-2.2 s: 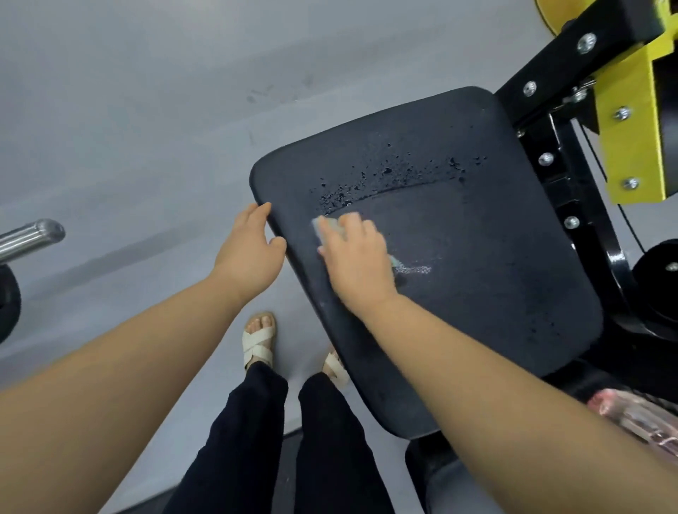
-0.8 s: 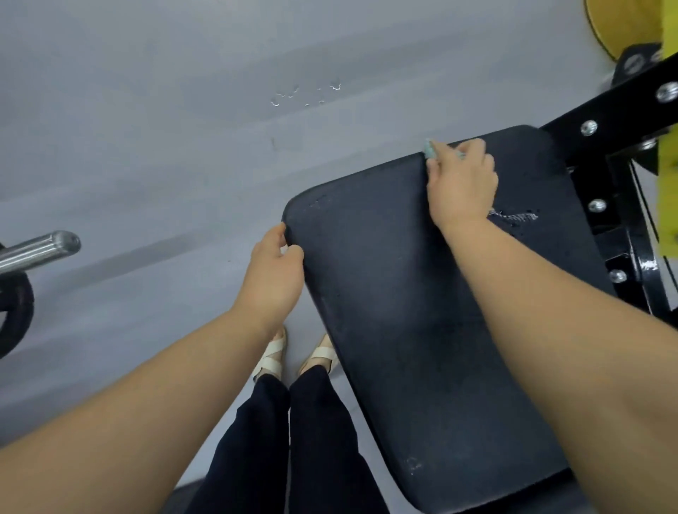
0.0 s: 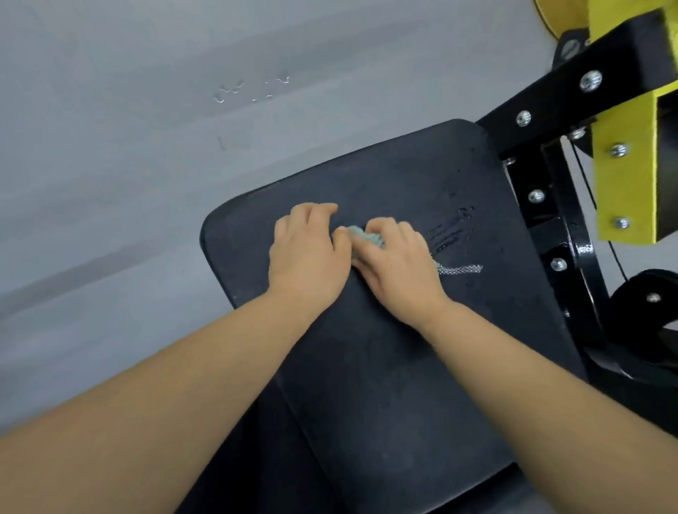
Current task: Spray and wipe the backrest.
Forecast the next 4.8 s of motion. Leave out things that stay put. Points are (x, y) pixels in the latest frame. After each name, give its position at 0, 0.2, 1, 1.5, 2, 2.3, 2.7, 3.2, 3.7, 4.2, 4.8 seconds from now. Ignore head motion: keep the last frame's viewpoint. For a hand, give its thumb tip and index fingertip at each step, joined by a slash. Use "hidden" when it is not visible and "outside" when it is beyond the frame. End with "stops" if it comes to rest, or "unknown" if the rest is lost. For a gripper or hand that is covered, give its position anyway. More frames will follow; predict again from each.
teal cleaning cloth with checkered trim: (367, 238) (484, 185) (387, 183) (385, 141) (421, 169) (534, 227) (539, 286) (546, 328) (552, 359) (507, 395) (467, 349)
left hand: (337, 222)/(332, 197) (359, 247)/(349, 215) (369, 211)/(370, 181) (365, 206)/(365, 180) (373, 193)/(386, 177) (405, 216)/(417, 205) (432, 247)/(437, 223) (469, 306)/(479, 276) (470, 326)/(482, 295) (444, 339)/(480, 297) (423, 304)/(453, 273)
right hand: (355, 256)/(344, 230) (475, 192)/(474, 167) (380, 200)/(379, 179) (375, 153)/(377, 134) (409, 181)/(416, 161) (519, 227)/(544, 216) (518, 288)/(536, 275) (533, 331)/(544, 313) (544, 362)/(558, 346) (498, 393)/(511, 377) (462, 353)/(476, 330)

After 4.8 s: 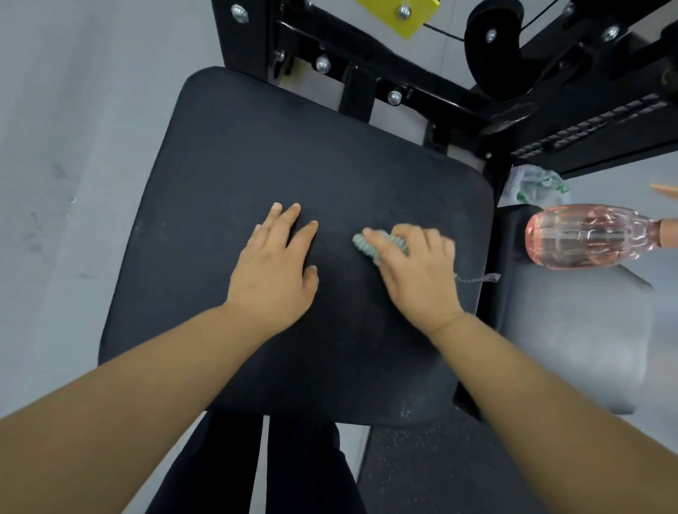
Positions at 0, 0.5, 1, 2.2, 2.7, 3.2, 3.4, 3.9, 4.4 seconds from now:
teal cleaning cloth with checkered trim: (379, 245) (290, 191) (242, 139) (168, 172) (179, 179) (207, 267) (110, 342) (248, 330) (420, 345)
left hand: (312, 256)/(310, 209) (204, 217)/(214, 185) (206, 238)/(214, 202) (128, 339)/(115, 297) (105, 365)/(96, 324) (127, 421)/(120, 370) (130, 424)/(132, 376) (167, 418)/(142, 377) (293, 401)/(271, 353)
right hand: (379, 252)/(372, 226) (291, 202)/(284, 182) (243, 151)/(234, 132) (170, 193)/(156, 169) (177, 200)/(171, 165) (208, 282)/(198, 250) (116, 356)/(94, 328) (244, 359)/(243, 330) (411, 362)/(418, 333)

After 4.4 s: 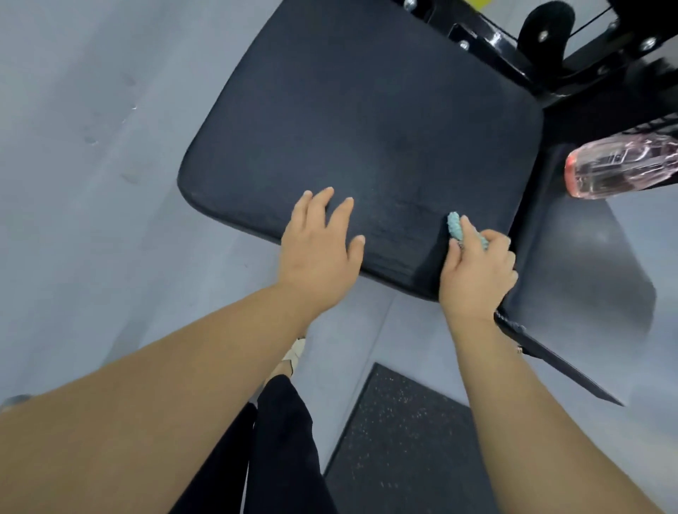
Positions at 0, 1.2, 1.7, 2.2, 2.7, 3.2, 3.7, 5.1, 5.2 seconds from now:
teal cleaning cloth with checkered trim: (464, 231) (369, 143) (417, 167) (466, 169) (516, 99) (504, 83) (457, 145) (286, 83) (217, 103)
left hand: (354, 228)/(340, 189) (326, 164)/(314, 148) (389, 160)/(377, 144) (416, 167)/(403, 142) (411, 183)/(401, 139) (414, 183)/(404, 139) (406, 181)/(403, 138) (166, 180)/(168, 161) (159, 177)/(167, 162)
right hand: (452, 245)/(463, 222) (367, 163)/(365, 136) (405, 182)/(407, 162) (456, 183)/(460, 159) (507, 111)/(515, 89) (503, 88)/(508, 66) (457, 153)/(449, 132) (282, 94)/(287, 65) (216, 125)/(206, 95)

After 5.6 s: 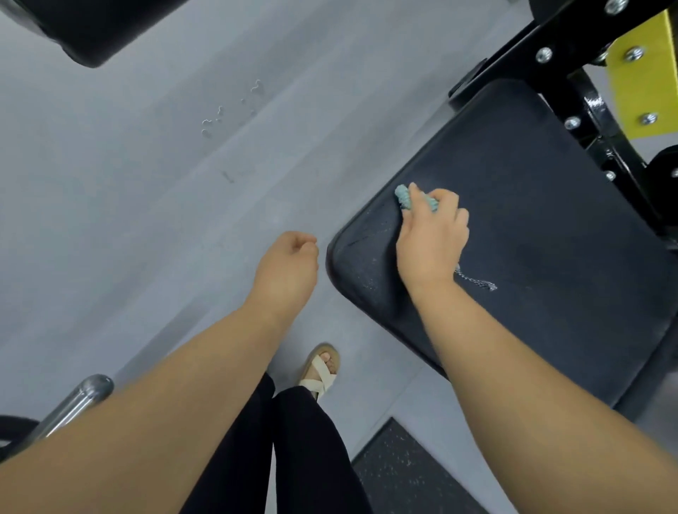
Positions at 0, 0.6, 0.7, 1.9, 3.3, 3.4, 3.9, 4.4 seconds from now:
teal cleaning cloth with checkered trim: (415, 199) (347, 228) (342, 222) (368, 225) (443, 139) (465, 115) (462, 118) (512, 127)
left hand: (305, 242)/(315, 234) (364, 230)/(338, 207) (338, 223)/(332, 218) (363, 181)/(358, 210) (441, 100)/(424, 121) (460, 84)/(447, 91) (474, 77)/(451, 105) (554, 84)/(535, 96)
right hand: (408, 214)/(414, 188) (415, 210)/(407, 186) (419, 207)/(426, 179) (417, 209)/(426, 181) (491, 150)/(486, 135) (492, 150)/(486, 134) (523, 152)/(521, 132) (554, 180)/(563, 158)

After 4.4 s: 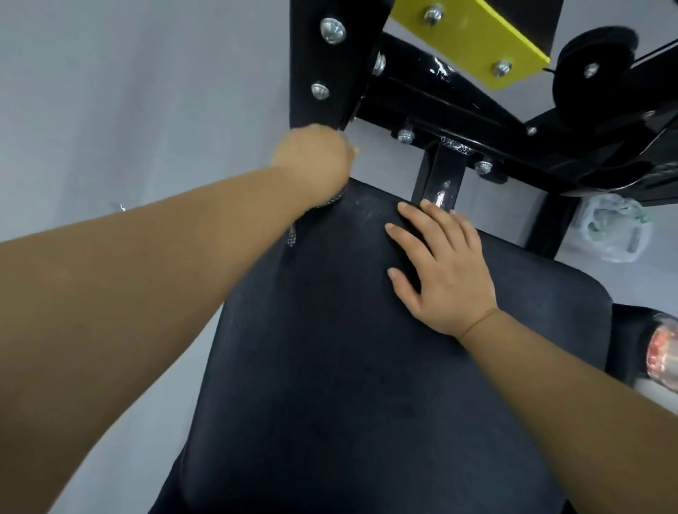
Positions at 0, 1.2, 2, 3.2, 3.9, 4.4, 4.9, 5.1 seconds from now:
teal cleaning cloth with checkered trim: (326, 200) (381, 206) (486, 247) (524, 268) (599, 371) (576, 361) (590, 321) (592, 324)
left hand: (338, 136)/(335, 146) (457, 193)/(437, 196) (580, 242)/(540, 253) (618, 279)/(591, 261) (652, 355)/(645, 346) (545, 396)/(538, 337) (522, 439)/(519, 358) (523, 443)/(520, 359)
right hand: (391, 262)/(393, 222) (504, 317)/(514, 280) (533, 327)/(552, 303) (536, 395)/(540, 366) (631, 433)/(653, 406) (590, 368)/(628, 339) (609, 325)/(618, 306) (585, 321)/(609, 319)

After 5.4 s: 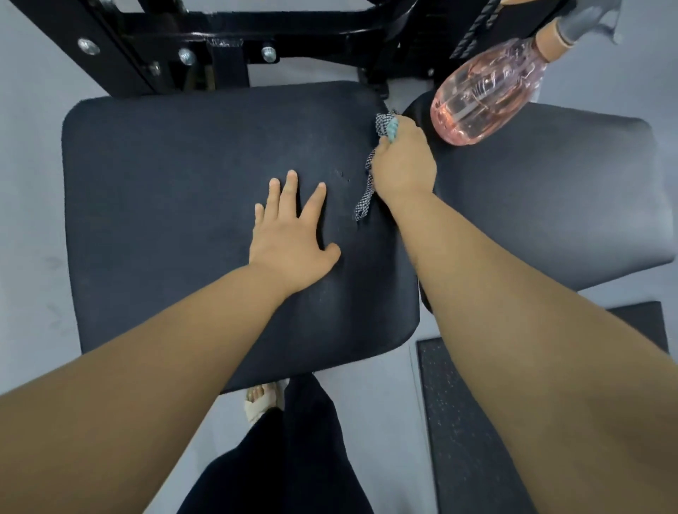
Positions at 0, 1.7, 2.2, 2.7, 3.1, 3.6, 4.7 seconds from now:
teal cleaning cloth with checkered trim: (385, 132) (341, 336) (351, 350) (176, 376) (193, 398) (135, 406) (97, 331)
left hand: (336, 239)/(319, 177) (190, 392)/(162, 352) (195, 398)/(171, 353) (133, 422)/(157, 420) (190, 379)/(195, 389) (102, 393)/(110, 393) (99, 332)/(86, 297)
right hand: (385, 136)/(393, 116) (350, 345)/(370, 340) (348, 351)/(335, 352) (209, 386)/(209, 368) (198, 409)/(215, 420) (222, 371)/(211, 329) (222, 370)/(208, 330)

